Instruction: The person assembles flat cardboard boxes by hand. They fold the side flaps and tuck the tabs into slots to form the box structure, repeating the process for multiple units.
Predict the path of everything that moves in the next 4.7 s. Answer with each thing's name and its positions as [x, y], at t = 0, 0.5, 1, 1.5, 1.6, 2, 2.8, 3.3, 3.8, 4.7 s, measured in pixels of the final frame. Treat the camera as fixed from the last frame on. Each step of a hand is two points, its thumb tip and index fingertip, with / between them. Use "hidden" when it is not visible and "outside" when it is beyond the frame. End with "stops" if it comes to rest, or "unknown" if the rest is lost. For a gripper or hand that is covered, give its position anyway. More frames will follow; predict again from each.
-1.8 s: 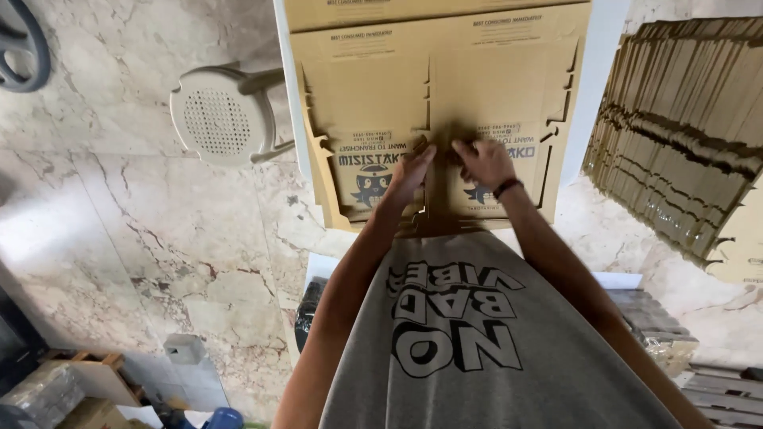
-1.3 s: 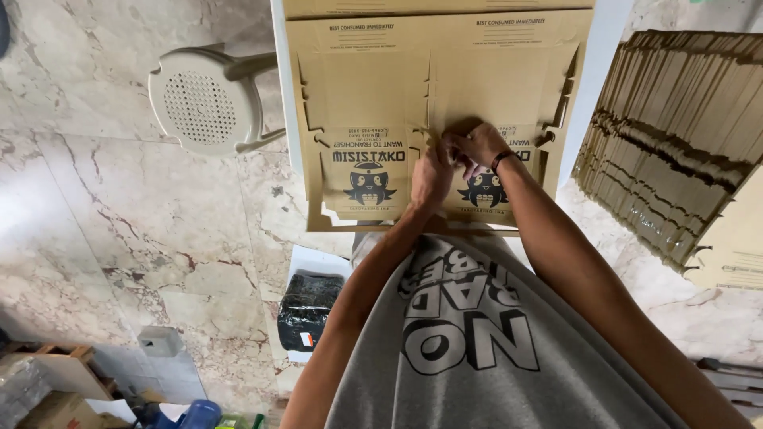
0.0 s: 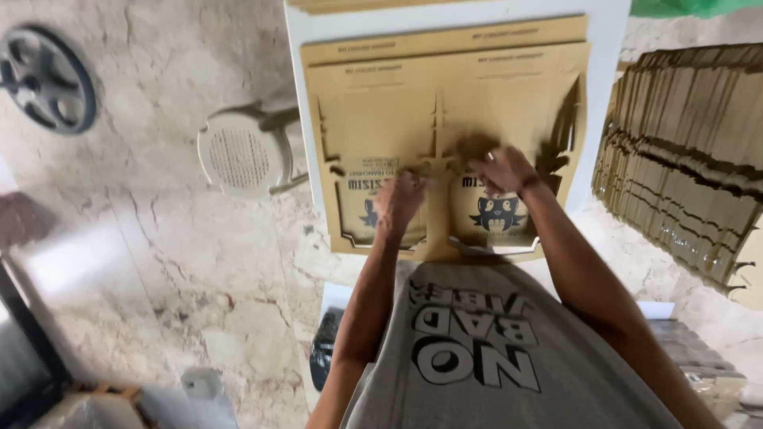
printed die-cut cardboard sheet: [441, 153] [433, 180] [454, 256] [383, 227] [387, 220] [404, 166] [417, 151] [421, 142] [407, 145] [426, 151]
left hand: [432, 168]/[424, 184] [457, 111]/[456, 87] [374, 256]/[378, 241] [366, 254]/[367, 242] [396, 260]/[390, 243] [394, 255]/[400, 249] [516, 217]/[510, 164] [510, 211]/[513, 159] [486, 215]/[515, 165] [492, 215]/[526, 176]
right hand: [463, 177]/[477, 186] [469, 245]/[454, 242] [502, 306]/[498, 298] [357, 250]/[378, 182] [375, 240]/[399, 163] [503, 249]/[510, 249] [511, 235]/[512, 239] [515, 228]/[519, 229] [510, 223]/[513, 225] [516, 246]/[525, 265]

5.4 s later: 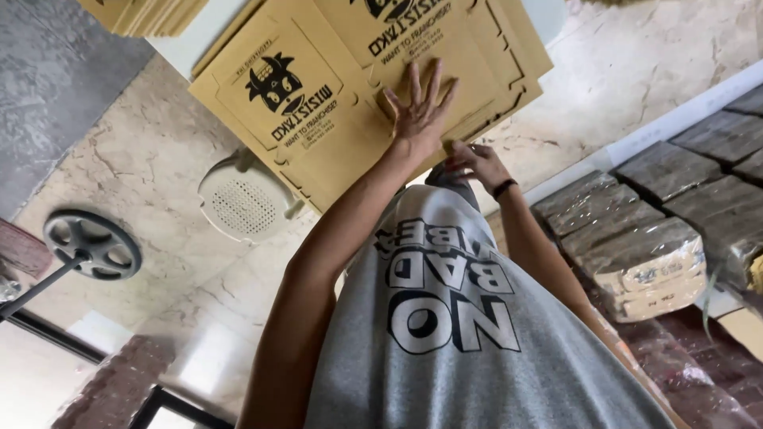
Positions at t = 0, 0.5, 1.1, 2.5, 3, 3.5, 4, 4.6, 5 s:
printed die-cut cardboard sheet: [355, 86] [369, 92] [374, 90] [378, 74] [364, 88] [377, 76] [373, 69] [379, 84] [374, 90]
left hand: [428, 133]/[459, 79] [427, 131]/[458, 82] [420, 118]/[463, 79] [504, 149]/[492, 107] [503, 124]/[501, 113] [501, 107]/[496, 106] [499, 114]/[497, 105] [499, 140]/[497, 135] [490, 163]/[488, 147]
right hand: [457, 145]/[452, 158] [444, 154]/[440, 166] [428, 154]/[427, 179] [473, 144]/[477, 136] [499, 122]/[495, 121] [515, 96]/[514, 86] [510, 71]/[513, 67] [535, 65]/[540, 56] [545, 51]/[551, 40]

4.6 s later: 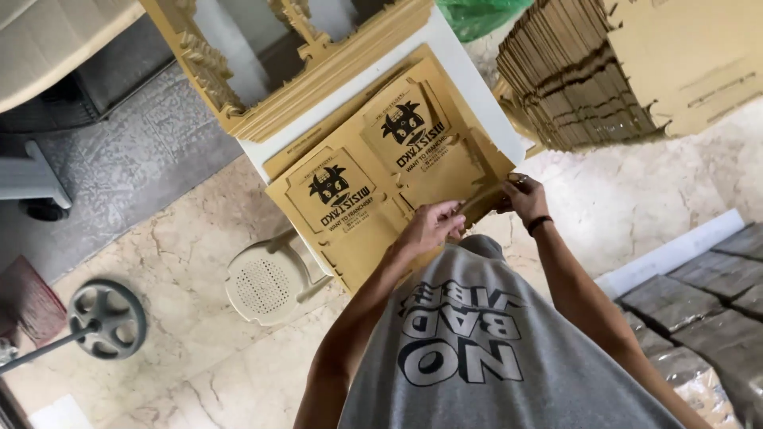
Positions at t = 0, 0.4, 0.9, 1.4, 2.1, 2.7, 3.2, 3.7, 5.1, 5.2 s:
printed die-cut cardboard sheet: [387, 181] [383, 185] [381, 181] [361, 182] [367, 197] [373, 186] [368, 189] [350, 199] [325, 202] [327, 203]
printed cardboard box blank: hidden [441, 162] [442, 156] [442, 160] [645, 152] hidden hidden hidden hidden hidden
cardboard offcut frame: hidden hidden hidden hidden hidden hidden hidden [369, 172] [324, 194] [319, 203]
left hand: [464, 218]/[463, 216] [455, 230]/[456, 222] [463, 227]/[466, 210] [447, 220]/[450, 202] [483, 224]/[486, 213] [454, 219]/[449, 199] [337, 151]/[332, 113] [327, 148]/[332, 133] [346, 181]/[371, 179] [336, 175]/[371, 176]
right hand: [499, 182]/[504, 178] [506, 175]/[511, 169] [524, 170]/[528, 168] [503, 165]/[508, 151] [664, 138]/[664, 123] unknown

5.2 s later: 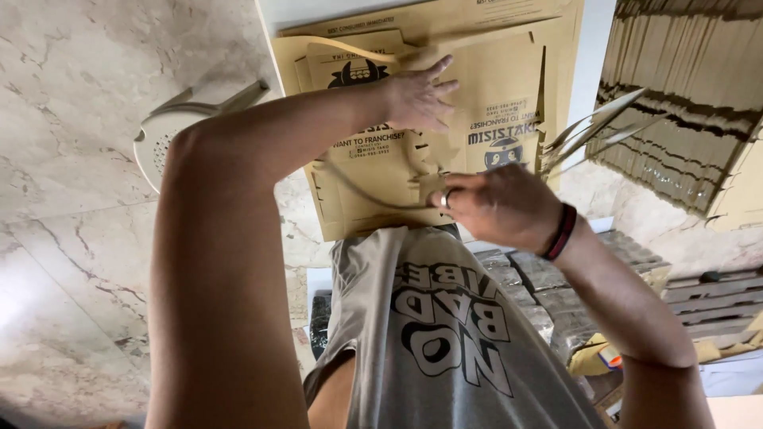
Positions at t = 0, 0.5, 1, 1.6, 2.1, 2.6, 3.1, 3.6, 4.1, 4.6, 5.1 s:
printed die-cut cardboard sheet: [376, 141] [385, 130] [385, 125] [394, 116] [395, 124] [400, 139] [401, 150] [409, 149] [413, 146] [416, 139] [409, 136]
cardboard offcut frame: [435, 197] [439, 224] [447, 223] hidden hidden hidden hidden hidden hidden hidden hidden
printed die-cut cardboard sheet: [489, 119] [489, 119] [489, 119] [505, 114] [503, 117] [501, 119] [499, 140] [505, 141] [501, 148] [504, 150] [513, 148]
left hand: [405, 109]/[448, 133] [440, 134]/[468, 136] [417, 113]/[462, 116] [340, 62]/[349, 26] [322, 38]/[324, 14] [429, 192]/[425, 149] [444, 197]/[431, 147] [442, 191]/[486, 191] [464, 194]/[472, 195] [461, 199]/[466, 201] [455, 200]/[459, 156]
right hand: [445, 196]/[444, 206] [463, 237]/[417, 229] [469, 234]/[421, 227] [502, 47]/[516, 7] [488, 210]/[462, 212] [451, 210]/[445, 221] [447, 215]/[438, 215] [469, 219]/[470, 209] [471, 213]/[470, 216] [462, 216]/[465, 218] [476, 206]/[459, 209]

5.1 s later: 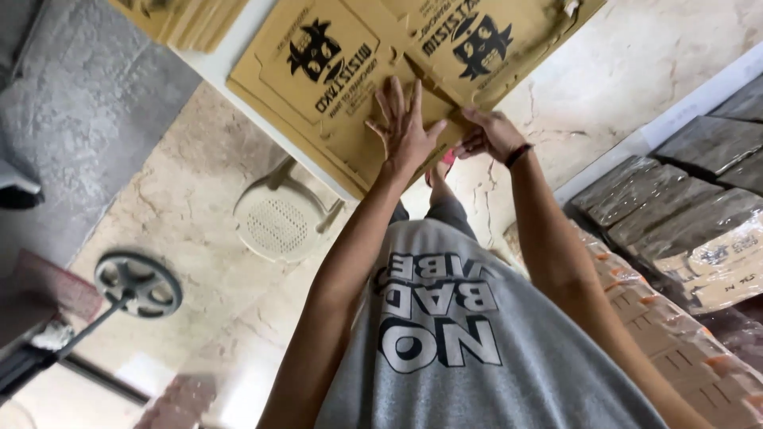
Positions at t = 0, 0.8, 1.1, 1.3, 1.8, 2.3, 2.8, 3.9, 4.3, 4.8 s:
printed die-cut cardboard sheet: [355, 93] [365, 92] [364, 97] [365, 97] [361, 99] [358, 107] [363, 110] [376, 114] [374, 112] [374, 108]
printed die-cut cardboard sheet: [465, 30] [484, 1] [485, 3] outside [467, 46] stops
left hand: [446, 121]/[415, 77] [466, 119]/[417, 78] [451, 129]/[416, 81] [450, 132]/[415, 78] [439, 153]/[414, 94] [423, 159]/[414, 106] [390, 174]/[417, 135] [397, 178]/[435, 141] [428, 187]/[413, 120] [444, 167]/[424, 145]
right hand: [462, 111]/[456, 127] [465, 103]/[473, 127] [461, 119]/[462, 110] [466, 102]/[469, 128] [448, 139]/[452, 158] [442, 152]/[445, 174] [408, 188]/[408, 211] [419, 194]/[404, 208] [426, 186]/[416, 190] [416, 196]/[400, 220]

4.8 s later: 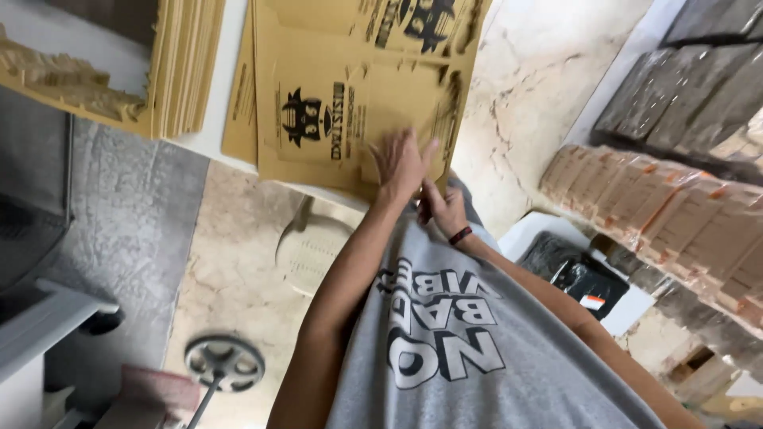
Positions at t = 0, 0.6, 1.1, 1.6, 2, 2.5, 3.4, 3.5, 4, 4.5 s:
printed die-cut cardboard sheet: [387, 26] outside outside outside outside outside outside outside outside outside
left hand: [441, 140]/[415, 128] [440, 174]/[430, 196] [448, 169]/[439, 180] [452, 169]/[417, 153] [356, 186]/[317, 179] [358, 186]/[328, 173] [358, 190]/[324, 171] [355, 192]/[322, 171] stops
right hand: [426, 178]/[420, 207] [502, 21]/outside outside outside outside outside outside outside outside outside

